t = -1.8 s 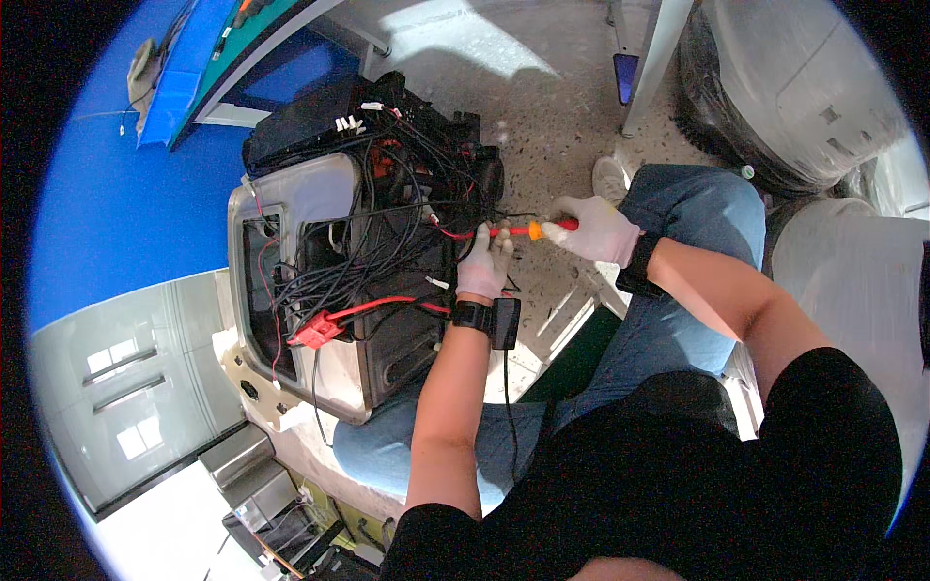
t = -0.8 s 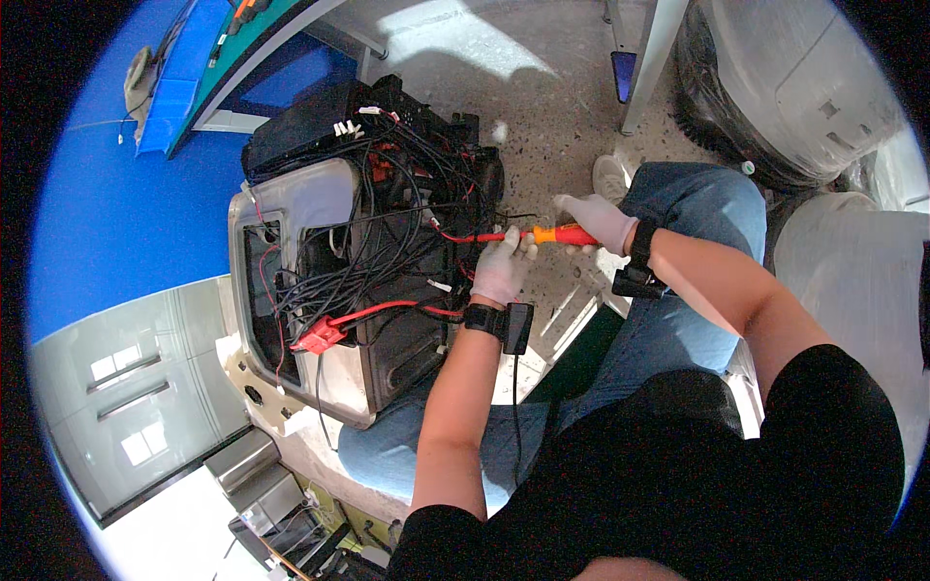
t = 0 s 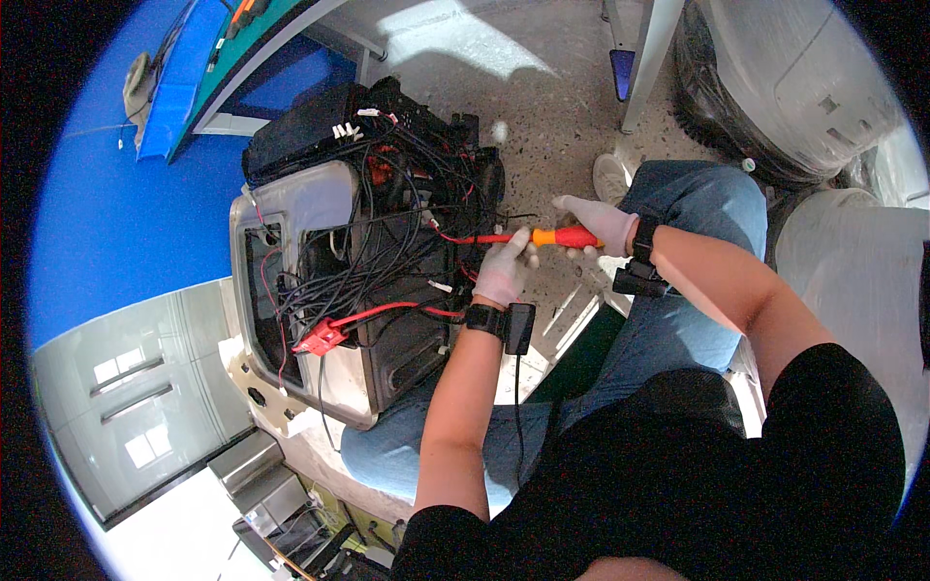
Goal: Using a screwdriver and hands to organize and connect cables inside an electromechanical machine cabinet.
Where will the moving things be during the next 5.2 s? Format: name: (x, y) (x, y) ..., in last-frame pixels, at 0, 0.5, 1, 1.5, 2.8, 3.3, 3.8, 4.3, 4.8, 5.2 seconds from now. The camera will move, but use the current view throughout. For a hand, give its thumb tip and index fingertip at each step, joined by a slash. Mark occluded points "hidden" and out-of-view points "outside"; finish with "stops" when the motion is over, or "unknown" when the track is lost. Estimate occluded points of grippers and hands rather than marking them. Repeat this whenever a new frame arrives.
left hand: (515, 228)/(521, 230) (536, 233)/(548, 238) (541, 232)/(551, 239) (537, 227)/(548, 238) (551, 250)/(542, 222) (546, 239)/(539, 217) (545, 242)/(538, 218) (544, 245)/(543, 222) (544, 245)/(543, 217) (540, 245)/(535, 222)
right hand: (557, 209)/(556, 227) (556, 203)/(560, 229) (555, 201)/(562, 229) (556, 204)/(562, 228) (560, 204)/(555, 220) (561, 192)/(559, 202) (563, 201)/(560, 205) (564, 198)/(563, 210) stops

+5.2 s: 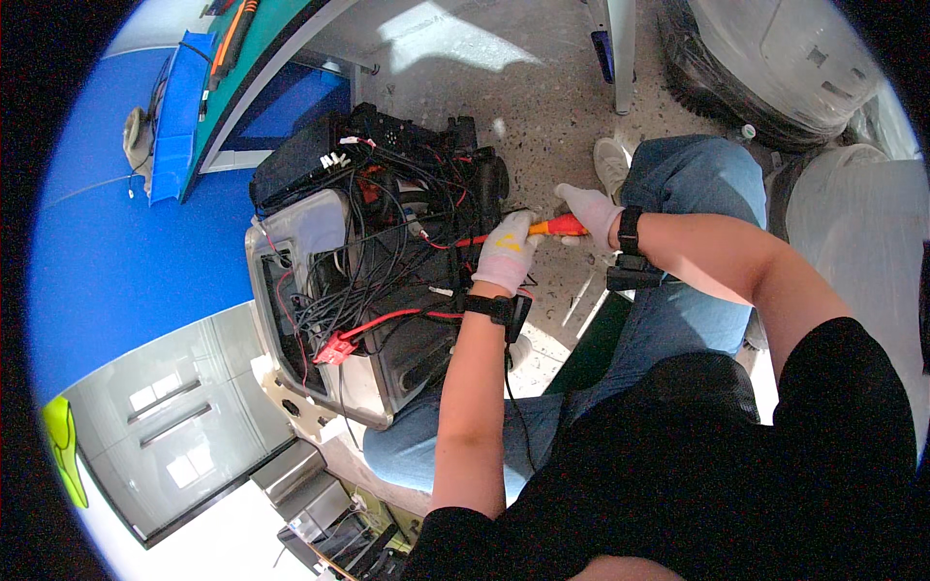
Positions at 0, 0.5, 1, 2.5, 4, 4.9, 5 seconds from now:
right hand: (561, 189)/(557, 206) (554, 193)/(558, 206) (554, 196)/(557, 206) (557, 246)/(550, 210) (556, 208)/(553, 213) (557, 195)/(557, 219) (555, 194)/(555, 217)

